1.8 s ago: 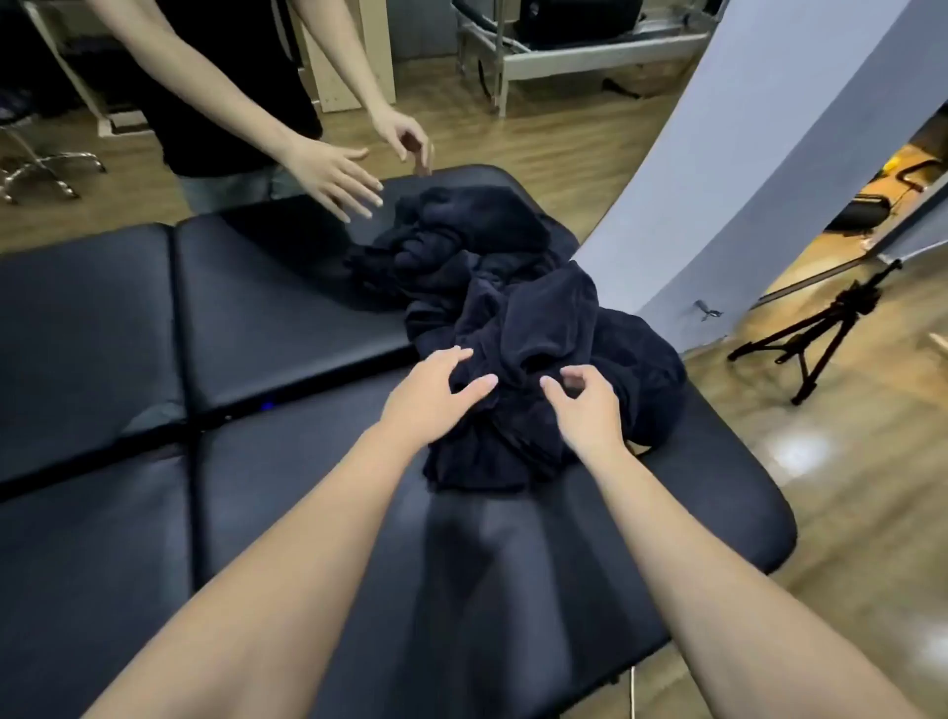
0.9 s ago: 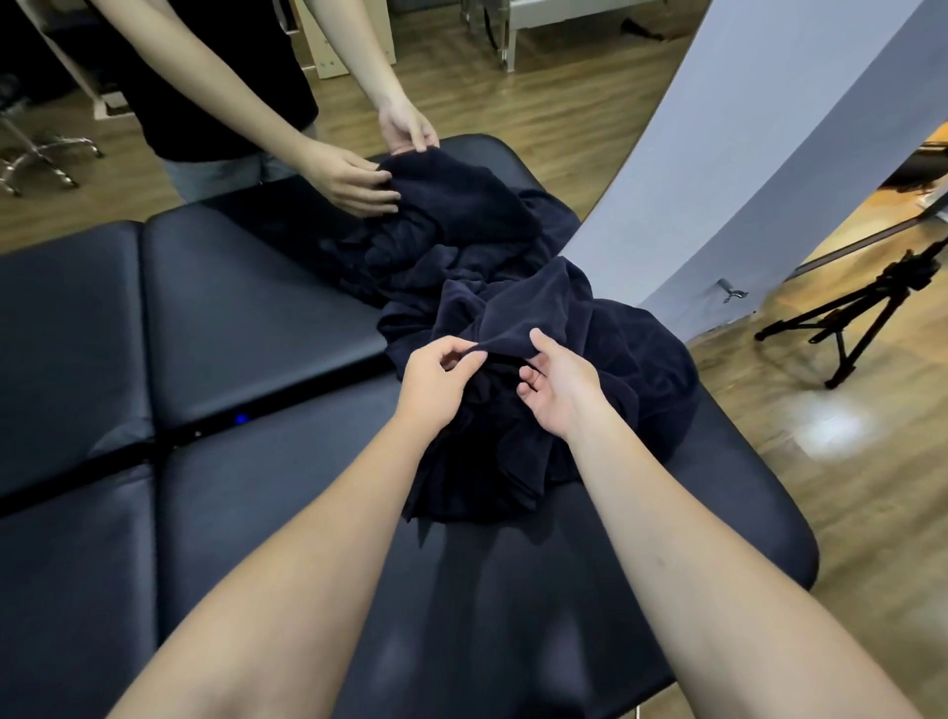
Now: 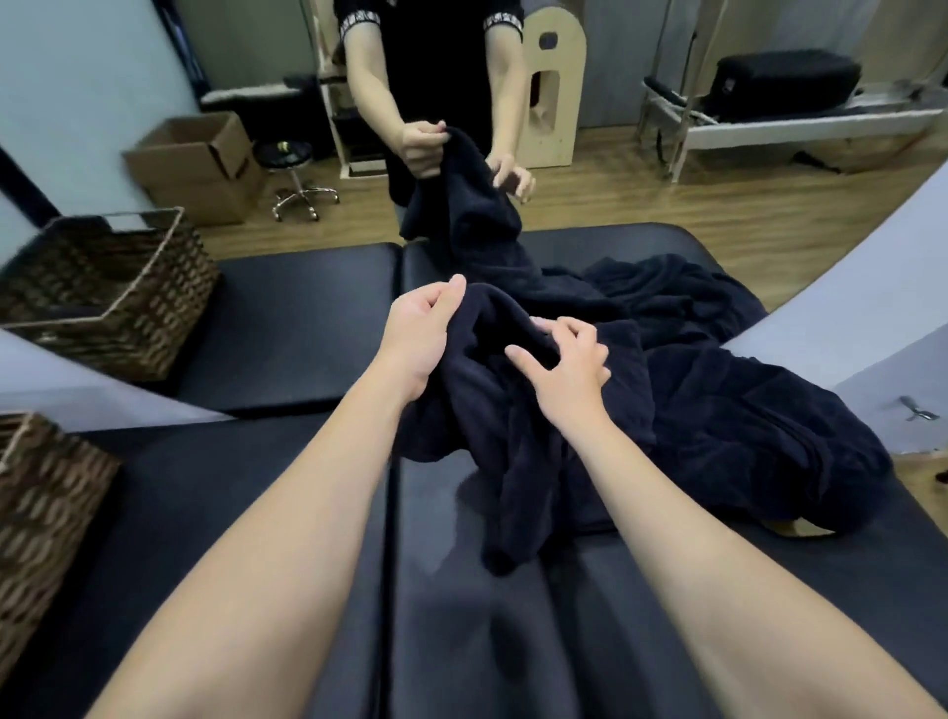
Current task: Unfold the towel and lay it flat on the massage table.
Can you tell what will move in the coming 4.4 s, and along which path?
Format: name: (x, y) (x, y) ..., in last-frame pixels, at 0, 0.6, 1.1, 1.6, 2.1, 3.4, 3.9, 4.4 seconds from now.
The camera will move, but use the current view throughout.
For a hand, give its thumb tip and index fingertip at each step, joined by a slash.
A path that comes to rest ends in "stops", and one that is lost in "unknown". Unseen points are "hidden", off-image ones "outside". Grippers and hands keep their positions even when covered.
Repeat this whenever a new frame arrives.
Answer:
navy towel with white logo: (511, 415) (273, 470) (320, 452) (392, 449) (416, 433) (452, 388) (428, 372) (417, 307)
left hand: (464, 276)/(467, 319) (19, 263)/(64, 310) (121, 265)/(124, 332) (292, 363)/(219, 386) (245, 310)/(244, 336) (93, 139)/(89, 197) outside outside
right hand: (511, 348)/(529, 324) (324, 350)/(326, 392) (387, 303)/(441, 358) (501, 263)/(546, 333) (565, 217)/(596, 303) (710, 154)/(706, 262) (728, 94)/(749, 211) outside

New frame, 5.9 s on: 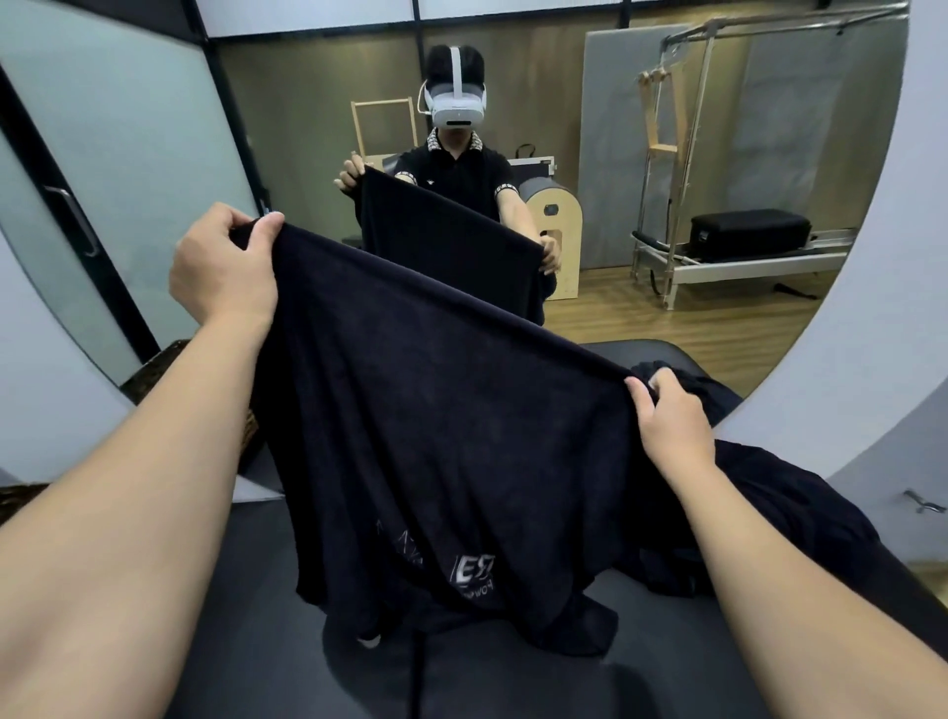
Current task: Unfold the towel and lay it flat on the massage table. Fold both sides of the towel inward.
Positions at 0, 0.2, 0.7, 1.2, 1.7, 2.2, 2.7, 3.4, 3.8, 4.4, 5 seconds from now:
navy towel with white logo: (452, 452) (459, 443) (446, 455) (382, 520) (328, 674) (423, 581) (450, 574) (458, 602) (456, 630) (445, 637) (441, 637)
left hand: (270, 208)/(252, 233) (301, 195)/(281, 216) (227, 142)/(211, 171) outside outside (276, 408)/(267, 425) (351, 447)/(343, 461) (364, 486)/(352, 479) (341, 623)/(308, 609) outside outside
right hand: (633, 381)/(653, 407) (641, 409)/(652, 444) (693, 388)/(700, 444) (838, 254)/(832, 348) (692, 258)/(712, 340) (558, 403)/(580, 429) (545, 451)/(555, 461) (545, 487)/(556, 480) (529, 611)/(546, 589) outside outside

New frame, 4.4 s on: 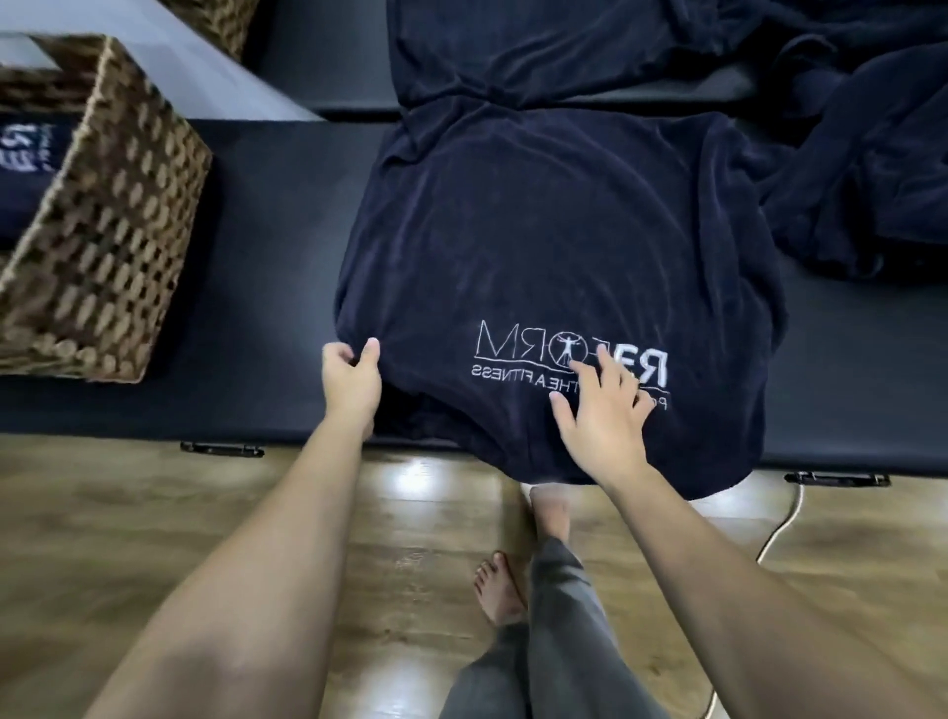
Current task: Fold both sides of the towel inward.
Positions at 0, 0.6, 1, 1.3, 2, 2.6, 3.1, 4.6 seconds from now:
navy towel with white logo: (560, 289) (557, 288) (531, 305) (527, 304) (514, 316) (506, 324) (504, 333) (517, 318)
left hand: (373, 344)/(355, 358) (334, 401)/(340, 402) (311, 450)/(310, 443) (305, 482)/(304, 476) (280, 484)/(309, 478) (285, 490)/(289, 493) (263, 489)/(284, 486) (285, 556)/(294, 550)
right hand: (553, 395)/(570, 367) (358, 441)/(347, 406) (337, 468)/(322, 438) (334, 491)/(318, 460) (316, 492)/(323, 458) (277, 493)/(289, 494) (281, 504)/(284, 495) (368, 455)/(371, 432)

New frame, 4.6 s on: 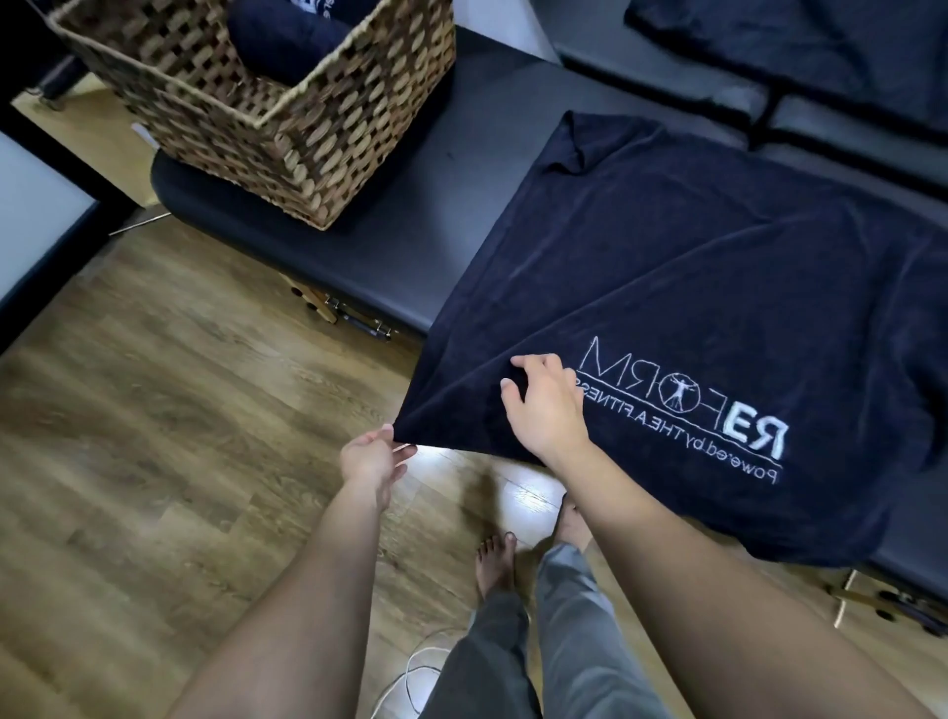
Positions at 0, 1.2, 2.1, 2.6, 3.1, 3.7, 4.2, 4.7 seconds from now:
navy towel with white logo: (689, 319) (669, 305) (662, 303) (667, 312) (674, 279) (653, 277) (657, 287) (657, 287)
left hand: (387, 432)/(392, 430) (397, 415)/(401, 410) (389, 384)/(393, 384) (562, 249)/(550, 233) (500, 221)/(499, 240) (461, 230)/(461, 246) (477, 234)/(461, 256) (471, 242)/(457, 240)
right hand: (511, 376)/(516, 359) (538, 180)/(549, 173) (562, 157)/(571, 157) (569, 147)/(599, 146) (593, 77)/(613, 86) (558, 84)/(559, 75) (538, 149)/(545, 137) (544, 183)/(547, 164)

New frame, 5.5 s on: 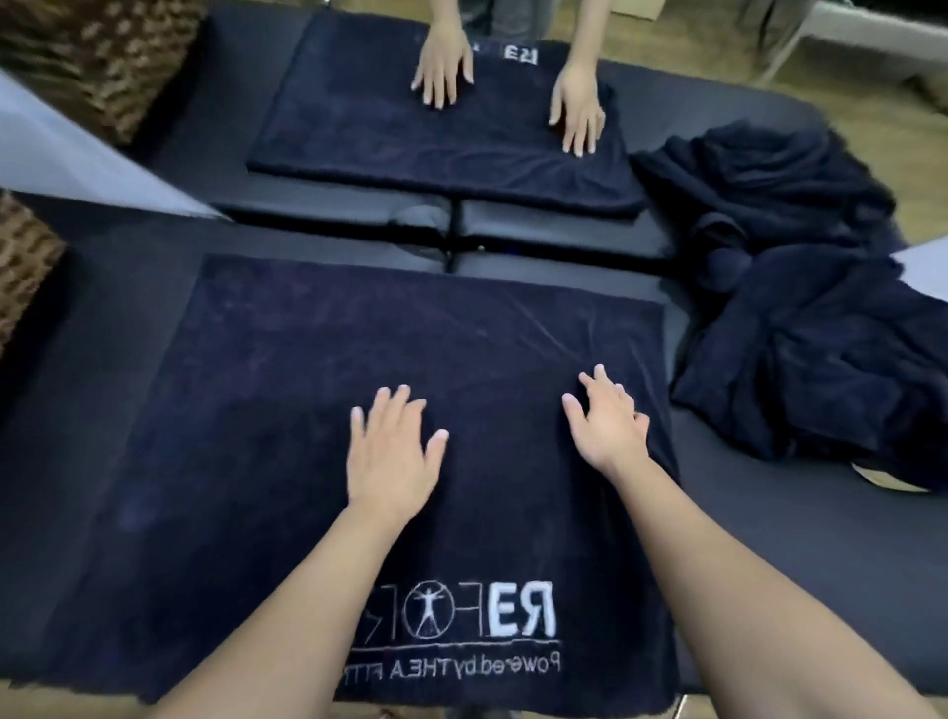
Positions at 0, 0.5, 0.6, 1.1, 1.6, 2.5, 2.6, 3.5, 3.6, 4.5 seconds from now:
navy towel with white logo: (393, 460) (393, 460) (413, 407) (405, 409) (393, 442) (397, 469) (407, 473) (410, 460) (408, 457) (412, 477)
left hand: (438, 426)/(415, 398) (615, 363)/(601, 332) (622, 359)/(609, 328) (627, 377)/(606, 321) (649, 427)/(637, 379) (648, 636)/(642, 567) (644, 647)/(634, 574) (689, 670)/(649, 574) (689, 667)/(653, 578) (715, 679)/(700, 624)
right hand: (570, 398)/(582, 379) (649, 327)/(638, 332) (663, 314)/(662, 335) (652, 313)/(640, 323) (678, 357)/(669, 379) (711, 571)/(662, 581) (731, 589)/(678, 594) (727, 695)/outside (724, 693)/(667, 703) (744, 716)/(639, 715)

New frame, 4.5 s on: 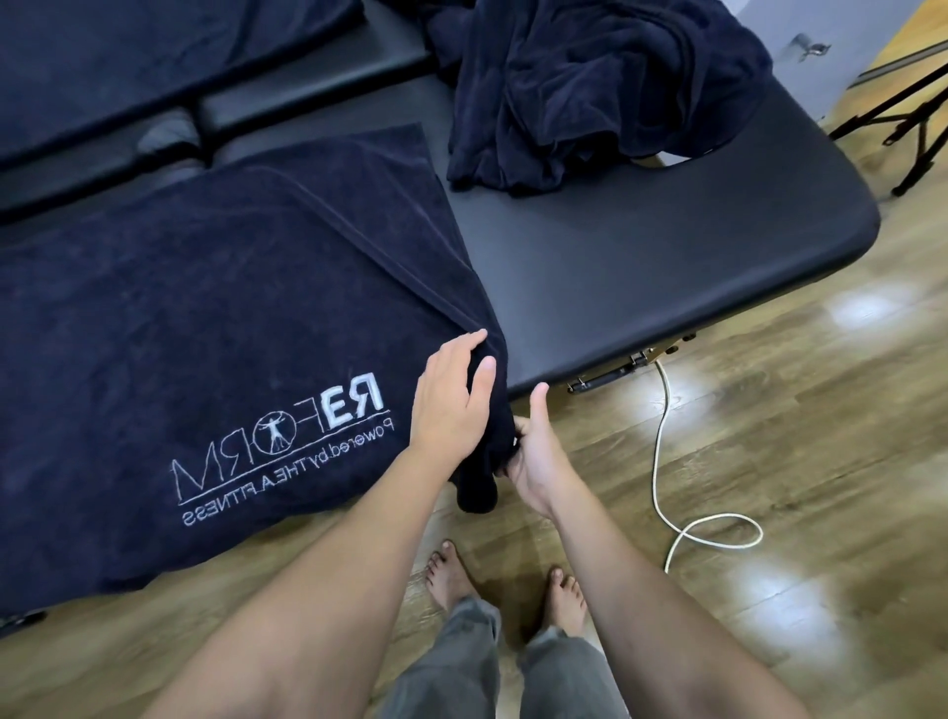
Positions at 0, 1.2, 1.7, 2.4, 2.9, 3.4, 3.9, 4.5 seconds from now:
left hand: (485, 360)/(481, 334) (456, 374)/(463, 406) (371, 394)/(385, 410) (313, 396)/(328, 429) (388, 380)/(386, 426) (551, 451)/(554, 478) (534, 415)/(509, 430) (490, 454)/(479, 451)
right hand: (539, 383)/(476, 428) (564, 356)/(494, 379) (480, 418)/(516, 413) (500, 393)/(500, 418) (488, 383)/(469, 403) (524, 403)/(516, 422) (535, 418)/(528, 444) (517, 423)/(527, 413)

